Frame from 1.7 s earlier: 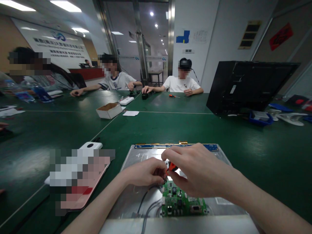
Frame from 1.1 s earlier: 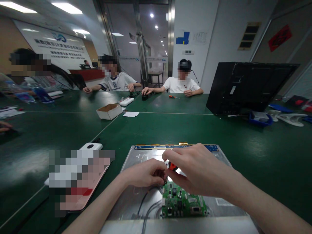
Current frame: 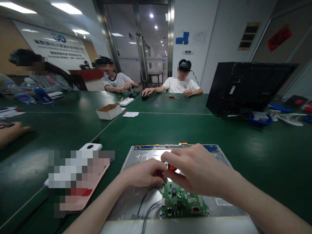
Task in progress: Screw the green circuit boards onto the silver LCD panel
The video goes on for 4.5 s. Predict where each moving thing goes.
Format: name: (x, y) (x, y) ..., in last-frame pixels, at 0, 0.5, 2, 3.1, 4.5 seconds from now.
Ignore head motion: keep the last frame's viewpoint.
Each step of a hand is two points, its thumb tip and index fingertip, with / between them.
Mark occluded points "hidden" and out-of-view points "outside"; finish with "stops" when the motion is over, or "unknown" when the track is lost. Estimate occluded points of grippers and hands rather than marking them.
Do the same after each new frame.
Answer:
orange and black screwdriver: (171, 168) (170, 167) (170, 167) (171, 165) (181, 151)
left hand: (162, 183)/(167, 181) (162, 184)/(167, 182) (164, 183)/(167, 181) (161, 185)/(164, 185) (162, 162)/(164, 163)
right hand: (168, 171)/(169, 169) (169, 169)/(169, 167) (172, 170)/(168, 168) (168, 168)/(170, 166) (177, 155)/(177, 148)

